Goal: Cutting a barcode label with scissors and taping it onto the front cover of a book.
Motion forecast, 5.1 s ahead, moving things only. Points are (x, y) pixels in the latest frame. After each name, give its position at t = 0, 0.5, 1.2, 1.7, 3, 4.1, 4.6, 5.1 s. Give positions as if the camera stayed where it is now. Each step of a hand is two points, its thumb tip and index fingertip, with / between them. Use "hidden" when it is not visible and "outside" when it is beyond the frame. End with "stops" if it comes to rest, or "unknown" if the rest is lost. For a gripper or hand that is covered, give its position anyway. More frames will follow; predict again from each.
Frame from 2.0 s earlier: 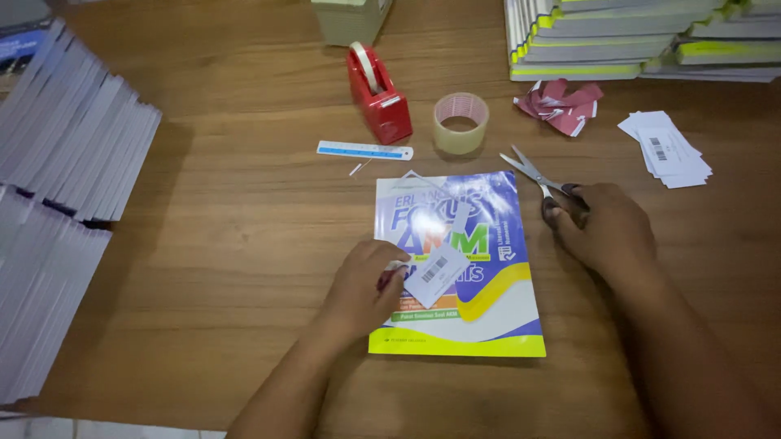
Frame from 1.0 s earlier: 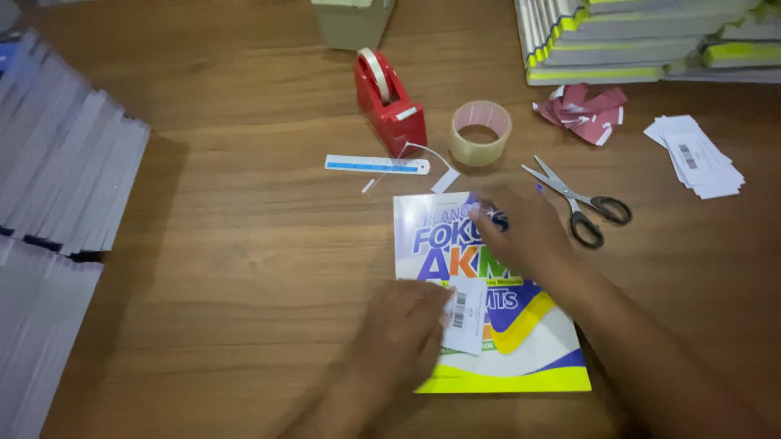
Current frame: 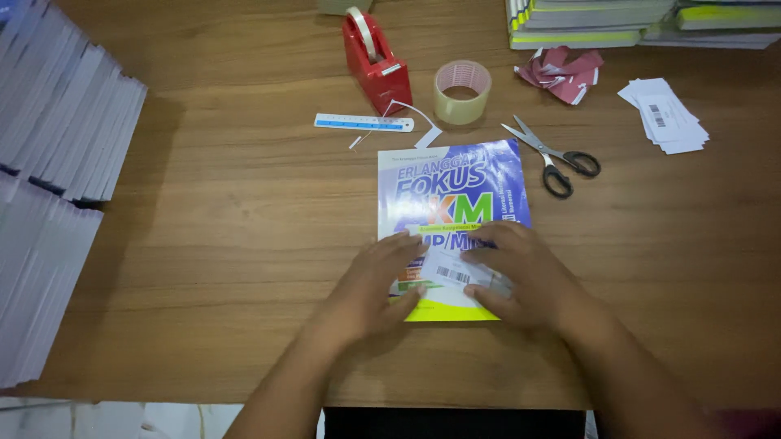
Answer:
purple and yellow AKM book: (454, 232) (454, 232) (454, 232) (454, 232) (454, 232) (454, 232) (457, 202) (459, 199)
white barcode label: (456, 272) (441, 282) (436, 277) (435, 278) (434, 254) stops
roll of clear packing tape: (461, 91) (461, 91) (461, 91) (461, 91) (461, 91) (468, 71) (503, 158) (476, 208)
left hand: (414, 294)/(425, 248) (418, 306)/(413, 263) (409, 296)/(407, 256) (408, 301)/(403, 261) (417, 326)/(400, 249) (414, 295)/(402, 222) (410, 261)/(401, 212) (466, 237)/(466, 226)
right hand: (469, 289)/(466, 258) (464, 294)/(454, 259) (464, 302)/(462, 264) (463, 297)/(459, 265) (464, 303)/(463, 238) (478, 93)/(462, 46) (507, 195)/(513, 176) (474, 256)/(484, 237)

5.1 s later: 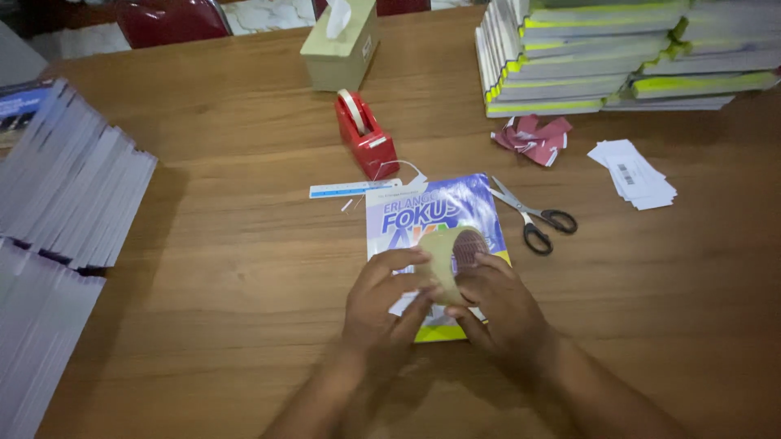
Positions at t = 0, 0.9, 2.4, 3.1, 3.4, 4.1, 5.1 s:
roll of clear packing tape: (451, 263) (461, 273) (464, 270) (474, 292) stops
left hand: (436, 296)/(435, 286) (413, 305)/(409, 308) (369, 284)/(372, 271) (377, 293)/(377, 291) (384, 301)/(384, 302) (389, 310)/(376, 289) (395, 310)/(381, 287)
right hand: (447, 311)/(455, 293) (459, 297)/(466, 275) (481, 320)/(459, 262) (495, 327)/(504, 332) (479, 301)/(489, 332) (494, 339)/(464, 287) (481, 343)/(466, 302)

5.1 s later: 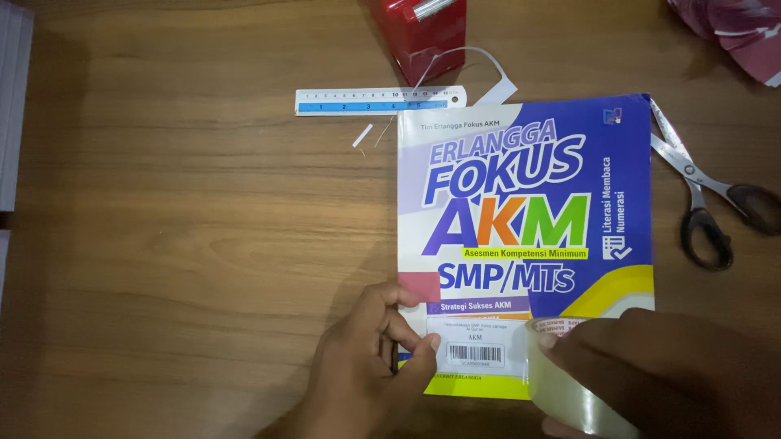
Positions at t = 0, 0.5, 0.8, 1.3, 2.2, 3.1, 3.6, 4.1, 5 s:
roll of clear packing tape: (578, 374) (574, 377) (577, 376) (577, 371) (582, 370) (610, 382) (622, 377) (619, 385) (612, 373)
left hand: (433, 349)/(413, 303) (435, 349)/(412, 300) (437, 353)/(419, 322) (436, 349)/(436, 324) (437, 362)/(426, 326) (445, 365)/(426, 332) (446, 362)/(428, 332) (440, 374)/(449, 345) (466, 378)/(470, 327)
right hand: (570, 432)/(553, 356) (558, 348)/(548, 385) (560, 353)/(550, 385) (559, 431)/(544, 335) (591, 407)/(603, 320) (596, 422)/(586, 337) (643, 404)/(598, 333) (622, 396)/(601, 330) (620, 403)/(599, 321)

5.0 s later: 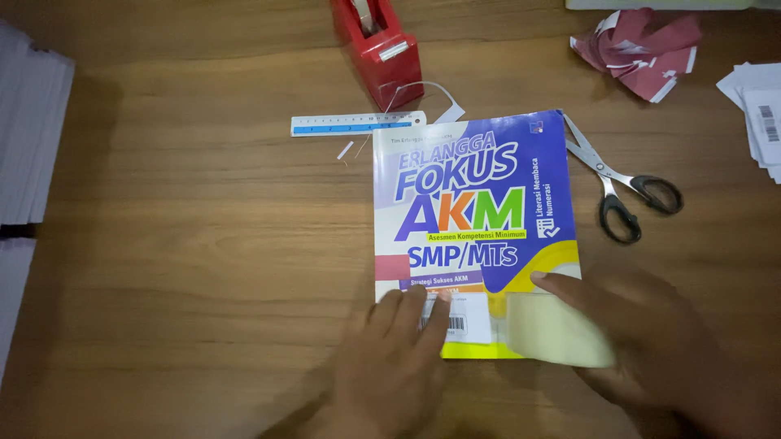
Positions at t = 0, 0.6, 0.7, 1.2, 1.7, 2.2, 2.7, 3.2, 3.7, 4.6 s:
black-handled scissors: (613, 176) (613, 176) (613, 176) (613, 176) (613, 176) (605, 185) (684, 340) (526, 398) (510, 384) (507, 378)
roll of clear packing tape: (559, 328) (550, 322) (547, 321) (547, 315) (556, 319) (558, 319) (561, 299) (566, 302) (560, 307) (557, 303)
left hand: (440, 345)/(442, 300) (528, 418)/(466, 304) (530, 421)/(473, 302) (521, 423)/(475, 296) (502, 368)/(478, 296) (506, 327)/(514, 269) (509, 301)/(511, 292) (517, 306)/(512, 296) (510, 312)/(507, 298) (510, 310)/(501, 297)
right hand: (572, 358)/(544, 284) (567, 365)/(549, 282) (573, 368)/(546, 281) (572, 357)/(550, 273) (596, 375)/(564, 259) (622, 238)/(649, 205) (663, 411)/(657, 375) outside (500, 426)/(505, 436) (498, 421)/(504, 431)

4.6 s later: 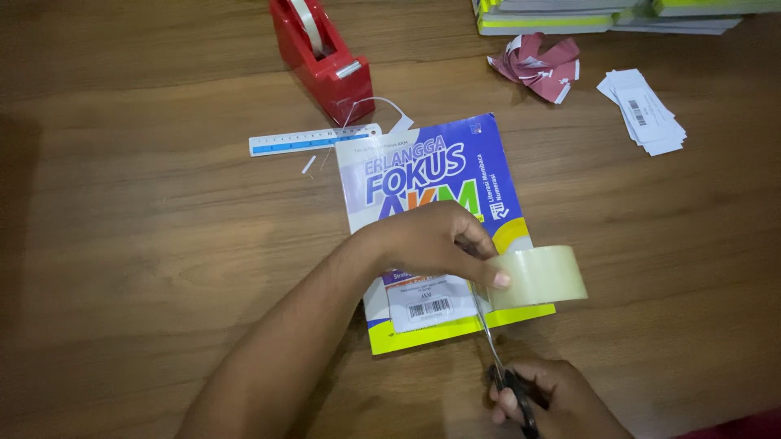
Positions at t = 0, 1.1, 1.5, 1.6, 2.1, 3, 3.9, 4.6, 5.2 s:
purple and yellow AKM book: (438, 232) (438, 232) (438, 232) (438, 232) (438, 232) (438, 232) (438, 232) (438, 232) (445, 247)
black-handled scissors: (495, 357) (498, 361) (498, 362) (498, 362) (496, 361) (504, 352) (530, 172) (502, 170) (490, 154)
roll of clear packing tape: (536, 276) (538, 276) (539, 274) (539, 274) (539, 276) (503, 202) (426, 196) stops
left hand: (501, 288)/(484, 280) (502, 288)/(486, 280) (504, 287)/(488, 277) (504, 287)/(489, 277) (502, 288)/(491, 277) (470, 236)/(483, 206) (513, 371)/(439, 279) (478, 396)/(430, 294) (406, 391)/(398, 353)
right hand: (494, 400)/(500, 408) (499, 407)/(504, 410) (502, 407)/(505, 410) (504, 408)/(509, 413) (503, 407)/(500, 412) (521, 406)/(506, 402) (540, 206)/(515, 186) (499, 234)/(502, 204) (502, 234)/(538, 171)

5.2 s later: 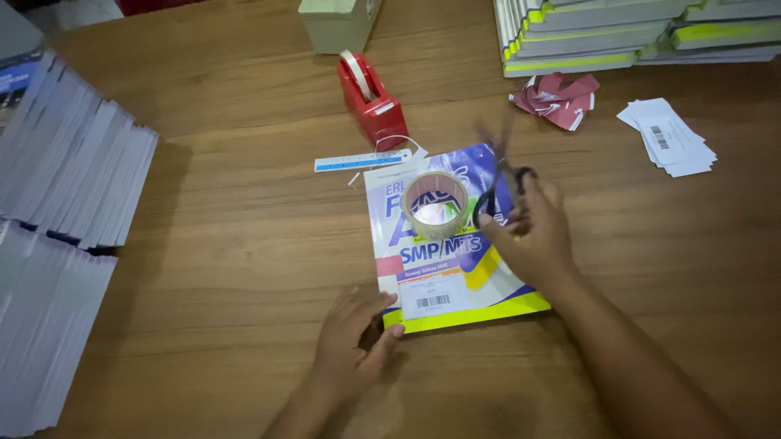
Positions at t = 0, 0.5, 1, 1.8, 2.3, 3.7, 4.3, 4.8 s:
black-handled scissors: (502, 171) (515, 180) (519, 178) (539, 185) stops
roll of clear packing tape: (436, 205) (436, 205) (436, 205) (456, 201) (504, 202) (446, 271) (452, 261) (458, 259)
right hand: (488, 223)/(521, 175) (523, 212)/(537, 188) (521, 211)/(541, 171) (451, 244)/(464, 227) (492, 240)/(508, 226) (441, 316)/(448, 291) (450, 305)/(453, 277) (454, 303)/(460, 277)

